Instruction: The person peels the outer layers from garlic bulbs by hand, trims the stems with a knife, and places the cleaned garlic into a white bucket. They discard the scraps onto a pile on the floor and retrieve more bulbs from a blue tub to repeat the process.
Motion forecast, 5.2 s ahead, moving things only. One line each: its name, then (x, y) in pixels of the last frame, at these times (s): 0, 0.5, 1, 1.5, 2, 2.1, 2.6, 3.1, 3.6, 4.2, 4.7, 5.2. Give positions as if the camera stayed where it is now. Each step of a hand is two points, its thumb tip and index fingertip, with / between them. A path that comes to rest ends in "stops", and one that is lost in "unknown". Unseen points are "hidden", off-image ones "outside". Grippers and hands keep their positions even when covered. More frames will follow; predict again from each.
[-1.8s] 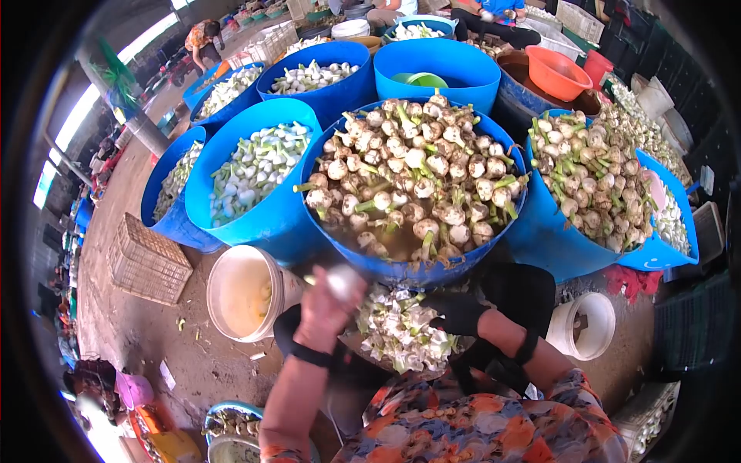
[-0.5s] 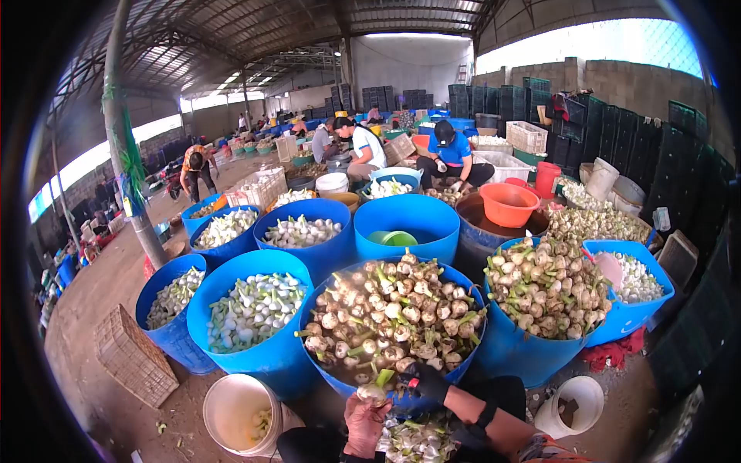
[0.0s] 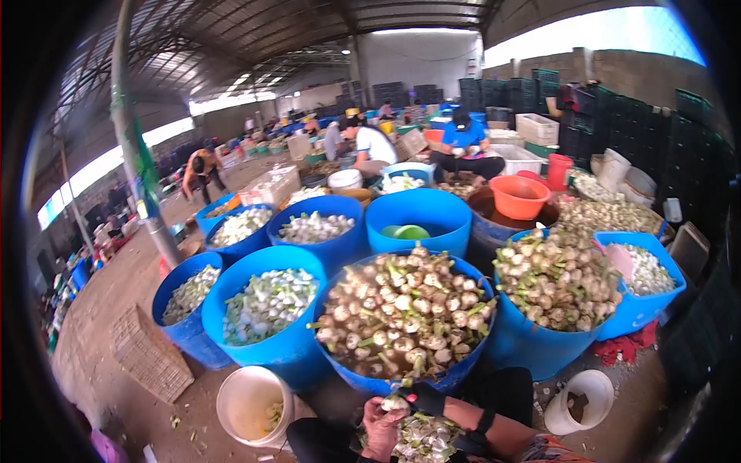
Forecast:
garlic bulb with green stem: (395, 403) (397, 412) (398, 411) (399, 420) (401, 418) (403, 420) (404, 418) (373, 415) (393, 423) (418, 431) (445, 414) (438, 401)
broad steel cleaver: (575, 404) (575, 404) (575, 404) (575, 404) (575, 404) (575, 404) (575, 404) (575, 404) (575, 404) (575, 404) (576, 396) (605, 377)
small paring knife: hidden (402, 406) (408, 401) (409, 400) (413, 406) (414, 408) (419, 414) hidden hidden hidden hidden hidden
left hand: (401, 410)/(384, 401) (383, 406)/(403, 406) (383, 402)/(407, 406) (403, 422)/(400, 409) (411, 425)/(400, 410) (412, 427)/(403, 412) (395, 410)/(398, 405) (360, 405)/(369, 405) (413, 426)/(415, 413) (418, 422)/(420, 421) (444, 408)/(442, 402) (427, 392)/(442, 395)
right hand: (396, 396)/(397, 397) (411, 409)/(409, 404) (419, 403)/(415, 397) (419, 396)/(420, 387) (415, 413)/(414, 407) (418, 412)/(418, 410) (417, 407)/(415, 405) (446, 419)/(439, 405) (412, 420)/(411, 395) (472, 380)/(473, 373) (569, 395)/(569, 396) (589, 396)/(597, 386)

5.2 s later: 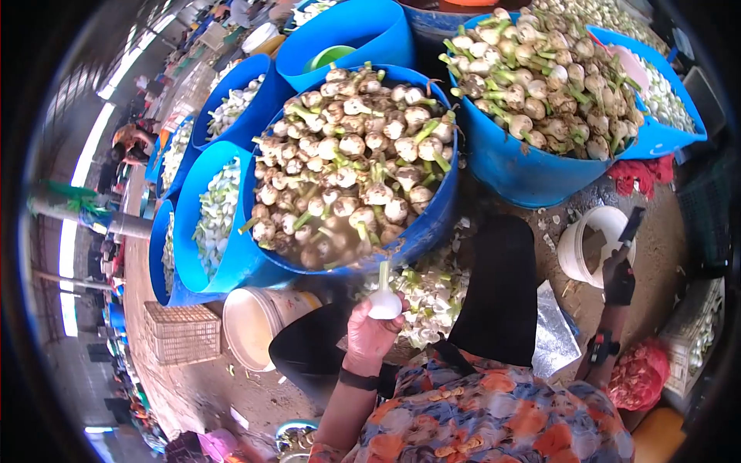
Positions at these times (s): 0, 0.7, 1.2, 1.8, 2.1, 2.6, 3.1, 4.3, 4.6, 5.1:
garlic bulb with green stem: (384, 304) (313, 352) (303, 348) hidden hidden hidden (304, 293) (318, 378) (294, 387) (298, 368)
broad steel cleaver: (629, 231) (337, 322) (344, 283) (354, 234) (344, 183) (387, 156) (334, 181) (343, 345) (357, 325) (396, 270)
left hand: (362, 299)/(390, 291) (302, 331)/(337, 320) (308, 339)/(332, 340) (302, 315)/(302, 312) (354, 289)/(355, 289) (348, 277)/(352, 272) (305, 293)/(314, 289) (331, 361)/(339, 351) (304, 372)/(306, 354) (286, 353)/(309, 347)
right hand: (610, 257)/(620, 244) (382, 353)/(376, 324) (391, 333)/(395, 312) (389, 279)/(388, 274) (369, 233)/(372, 229) (384, 221)/(389, 222) (363, 227)/(366, 217) (371, 365)/(371, 340) (381, 349)/(389, 331) (424, 306)/(434, 287)

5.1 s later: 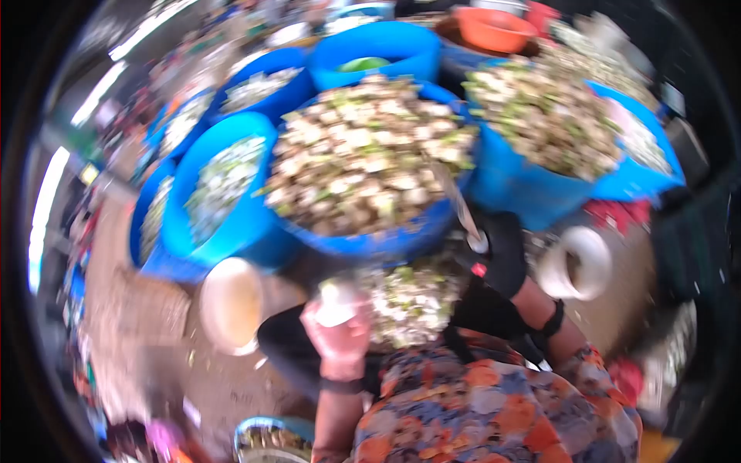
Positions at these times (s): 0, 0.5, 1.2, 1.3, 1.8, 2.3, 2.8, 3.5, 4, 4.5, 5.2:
garlic bulb with green stem: (337, 301) (356, 307) (194, 201) (180, 186) hidden hidden hidden hidden hidden hidden hidden
garlic bulb with green stem: hidden hidden hidden hidden hidden (331, 253) (349, 292) (350, 283) (357, 298) (345, 305) (349, 299)
broad steel cleaver: (456, 203) (573, 270) hidden hidden hidden (573, 259) stops
small paring knife: hidden hidden hidden hidden hidden hidden hidden hidden (360, 276) (378, 279) hidden
left hand: (311, 298)/(341, 290) (341, 296)/(365, 296) (188, 227)/(216, 213) (219, 219)/(240, 212) (327, 278)/(336, 275) (352, 259)/(336, 243) (370, 295)/(346, 279) (337, 281)/(362, 271) (373, 303)/(358, 284) (330, 298)/(346, 286) (334, 288)/(352, 277)
right hand: (460, 252)/(470, 236) (577, 280)/(578, 283) (554, 203)/(558, 202) (489, 164)/(483, 161) (328, 193)/(325, 191) (343, 230)/(346, 229) (358, 270)/(353, 264) (377, 282)/(369, 265) (375, 281)/(373, 266) (388, 265)/(386, 251) (366, 303)/(353, 278)

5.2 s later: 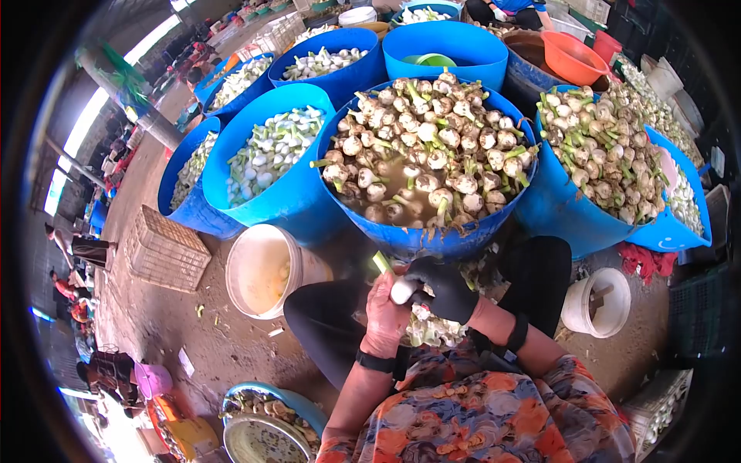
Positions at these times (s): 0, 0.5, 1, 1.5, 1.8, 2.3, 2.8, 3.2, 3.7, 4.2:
garlic bulb with green stem: (403, 291) (405, 302) (409, 299) (400, 288) (390, 279) (397, 274) (236, 159) hidden hidden hidden
garlic bulb with green stem: hidden hidden hidden hidden hidden hidden (434, 220) (417, 214) (414, 262) (418, 265)
left hand: (384, 276)/(402, 269) (389, 283)/(406, 280) (395, 283)/(410, 279) (377, 272)/(394, 272) (370, 271)/(390, 260) (376, 272)/(397, 263) (289, 207)/(309, 198) (407, 231)/(400, 212) (430, 274)/(407, 248) (430, 273)/(416, 255)
right hand: (412, 298)/(405, 270) (419, 304)/(411, 284) (425, 305)/(426, 292) (436, 287)/(441, 280) (443, 307)/(447, 298) (435, 289)/(432, 285) (446, 210)/(439, 195) (434, 204)/(431, 194) (420, 243)/(421, 243) (427, 254)/(426, 254)

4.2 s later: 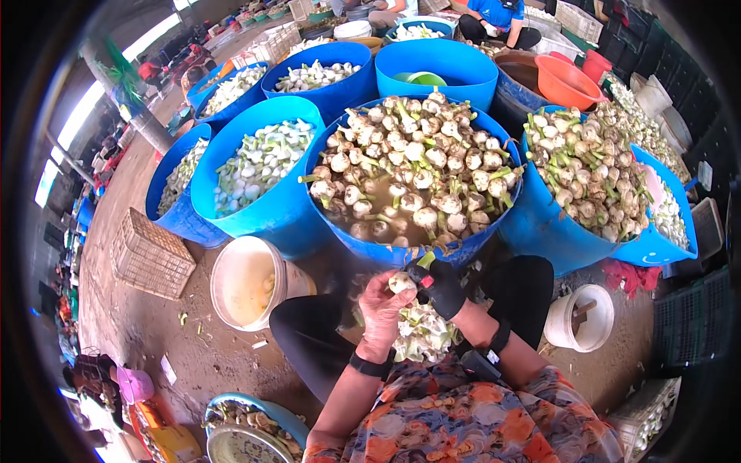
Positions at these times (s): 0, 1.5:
garlic bulb with green stem: (402, 284) (409, 315)
left hand: (413, 291)/(400, 273) (414, 322)/(415, 299)
right hand: (411, 273)/(409, 272) (422, 272)/(423, 258)

